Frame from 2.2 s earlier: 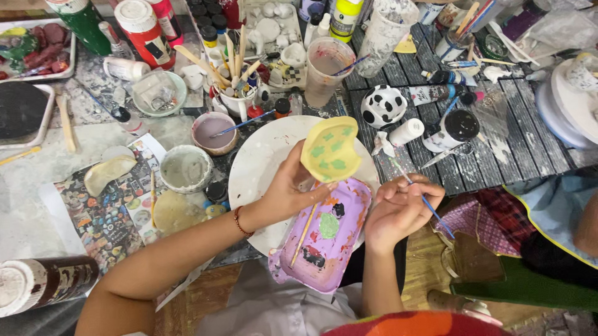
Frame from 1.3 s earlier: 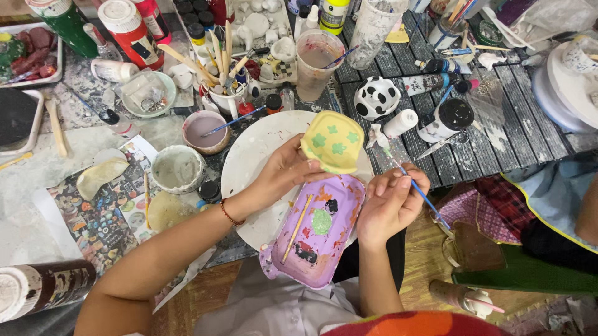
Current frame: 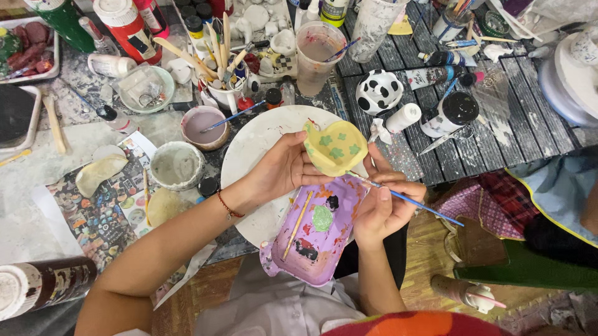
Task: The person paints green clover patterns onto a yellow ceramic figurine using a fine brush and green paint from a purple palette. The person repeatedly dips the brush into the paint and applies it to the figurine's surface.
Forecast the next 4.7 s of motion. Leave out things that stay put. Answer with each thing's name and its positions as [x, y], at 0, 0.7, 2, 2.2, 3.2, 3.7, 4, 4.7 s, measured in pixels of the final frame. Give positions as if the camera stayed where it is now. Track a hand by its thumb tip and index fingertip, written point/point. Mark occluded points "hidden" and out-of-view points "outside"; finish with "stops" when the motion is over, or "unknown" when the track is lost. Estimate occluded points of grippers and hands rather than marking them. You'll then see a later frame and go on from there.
yellow ceramic figurine with green clovers: [335, 147] [336, 145] [340, 150] [340, 157] [326, 151] [338, 155] [339, 157] [328, 176]
fine blue paintbrush: [405, 198] [408, 196] [429, 203] [429, 200] [416, 198] [434, 203] [415, 191] [423, 200]
left hand: [302, 130]/[331, 141] [304, 133]/[334, 140] [312, 148]/[333, 138] [314, 153]/[332, 145] [296, 147]/[319, 134] [318, 194]/[333, 149] [315, 191]/[337, 155] [303, 205]/[330, 161]
right hand: [383, 187]/[392, 185] [387, 185]/[394, 182] [421, 194]/[419, 189] [421, 192]/[419, 186] [414, 195]/[406, 185] [424, 194]/[421, 185] [403, 187]/[400, 181] [410, 193]/[406, 186]

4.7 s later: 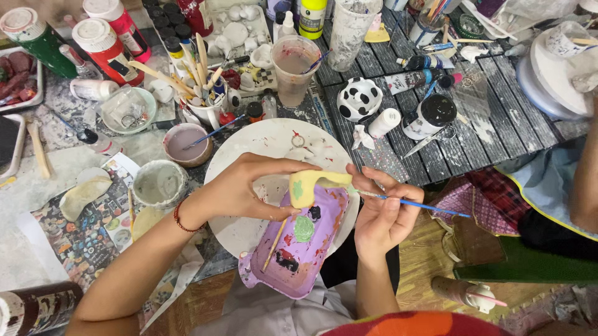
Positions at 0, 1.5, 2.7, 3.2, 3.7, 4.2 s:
yellow ceramic figurine with green clovers: [313, 185] [267, 217] [262, 220] [263, 221] stops
fine blue paintbrush: [409, 203] [369, 234] [361, 209] [367, 229] [352, 261] [366, 256]
left hand: [290, 216]/[313, 171] [254, 192]/[285, 195] [251, 197]/[282, 199] [253, 198]/[284, 200] [255, 200]/[286, 198] [256, 202]/[286, 200]
right hand: [395, 198]/[392, 190] [340, 225]/[351, 217] [338, 214]/[340, 211] [340, 217]/[347, 214] [324, 239]/[329, 239] [329, 240]/[329, 237]

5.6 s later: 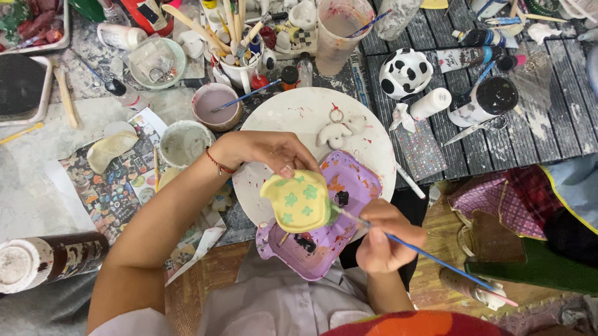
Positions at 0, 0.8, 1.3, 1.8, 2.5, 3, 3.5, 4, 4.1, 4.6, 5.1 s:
fine blue paintbrush: [411, 247] [404, 260] [396, 214] [402, 218] [416, 225] [401, 232] [408, 193] [403, 175] [395, 183] [395, 173] [432, 186]
right hand: [378, 226]/[391, 223] [365, 237]/[365, 234] [362, 216]/[365, 214] [367, 222]/[370, 220] [383, 223]/[386, 218] [366, 232]/[368, 225] [383, 195]/[380, 194] [383, 181]/[379, 182] [372, 195]/[368, 195] [369, 184]/[364, 185] [405, 181]/[409, 176]

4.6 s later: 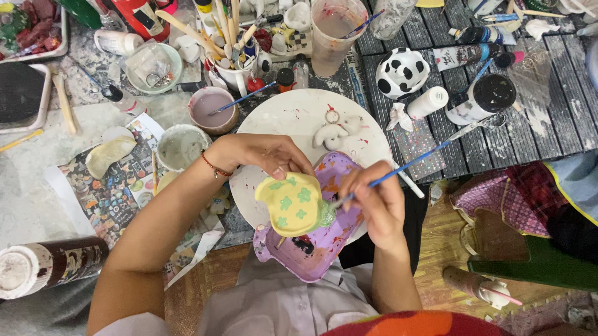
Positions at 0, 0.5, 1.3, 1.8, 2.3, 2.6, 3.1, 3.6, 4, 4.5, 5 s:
yellow ceramic figurine with green clovers: [292, 203] [298, 196] [315, 169] [317, 168] [318, 165] [335, 139] [403, 109] [420, 128] [419, 135] [422, 144] [415, 152]
fine blue paintbrush: [390, 175] [427, 187] [370, 232] [378, 227] [383, 222] [431, 202] [519, 194] [548, 225] [562, 263] [559, 250] [530, 241]
left hand: [281, 180]/[314, 180] [286, 172]/[317, 173] [300, 142]/[323, 147] [302, 140]/[323, 146] [302, 136]/[324, 142] [307, 106]/[333, 119] [365, 69]/[401, 92] [381, 90]/[412, 97] [387, 90]/[418, 103] [395, 100]/[422, 118] [394, 109]/[415, 130]
right hand: [364, 186]/[360, 187] [400, 182]/[404, 177] [333, 213]/[342, 209] [345, 214]/[348, 212] [348, 217]/[351, 220] [410, 201]/[412, 194] [507, 190]/[500, 184] [530, 218]/[514, 205] [522, 244]/[518, 227] [513, 223]/[516, 213] [488, 220]/[492, 210]

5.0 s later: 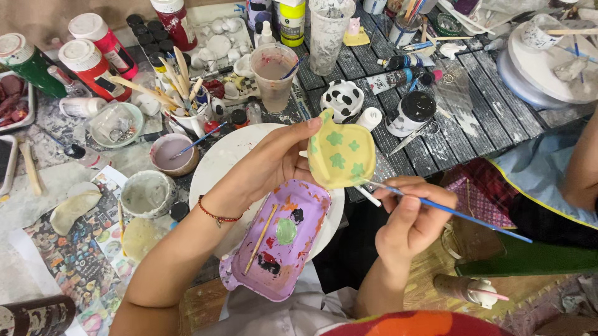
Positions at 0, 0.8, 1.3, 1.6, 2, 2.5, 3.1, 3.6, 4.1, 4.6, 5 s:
yellow ceramic figurine with green clovers: [340, 153] [334, 127] [328, 115] [332, 125] [331, 125] [333, 128] [329, 138] [328, 142] [326, 143] stops
fine blue paintbrush: [445, 209] [464, 217] [425, 210] [416, 212] [415, 219] [426, 225] [419, 215] [427, 225] [417, 223] [416, 225] [408, 230]
left hand: [311, 120]/[340, 137] [316, 141]/[317, 110] [322, 159]/[308, 106] [321, 158]/[315, 111] [320, 152]/[316, 104] [320, 153]/[318, 106] [297, 118]/[315, 118] [295, 117]/[316, 128] [294, 116]/[316, 131] stops
right hand: [409, 198]/[414, 190] [448, 205]/[450, 198] [390, 183]/[408, 183] [388, 190]/[404, 187] [382, 190]/[396, 188] [400, 191]/[413, 194] [393, 193]/[405, 192] [405, 204]/[416, 203] [378, 200]/[392, 196] [379, 200]/[392, 198] [372, 211]/[386, 204]

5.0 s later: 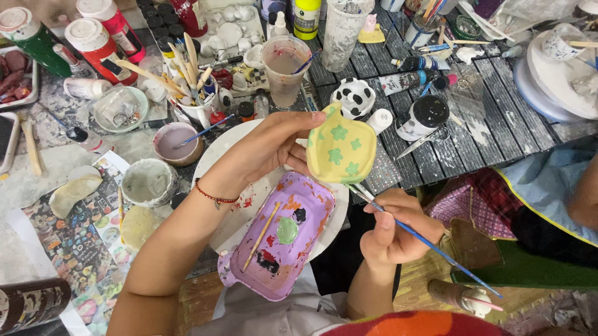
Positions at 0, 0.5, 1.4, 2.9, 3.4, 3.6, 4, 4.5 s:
yellow ceramic figurine with green clovers: [341, 147] [341, 149] [342, 150] [340, 160] [339, 163] [340, 167] stops
fine blue paintbrush: [423, 240] [430, 244] [442, 236] [436, 225] [436, 222] [425, 213] [440, 227] [432, 185]
left hand: [316, 115]/[335, 134] [316, 116]/[336, 135] [316, 119]/[335, 135] [317, 120]/[339, 137] [319, 123]/[340, 142] [321, 126]/[342, 147] [321, 127]/[345, 144] [323, 131]/[337, 153]
right hand: [387, 218]/[401, 211] [395, 217]/[411, 213] [408, 205]/[428, 205] [402, 211]/[414, 207] [413, 216]/[421, 210] [400, 211]/[408, 204] [416, 219]/[427, 213] [426, 183]/[415, 186]

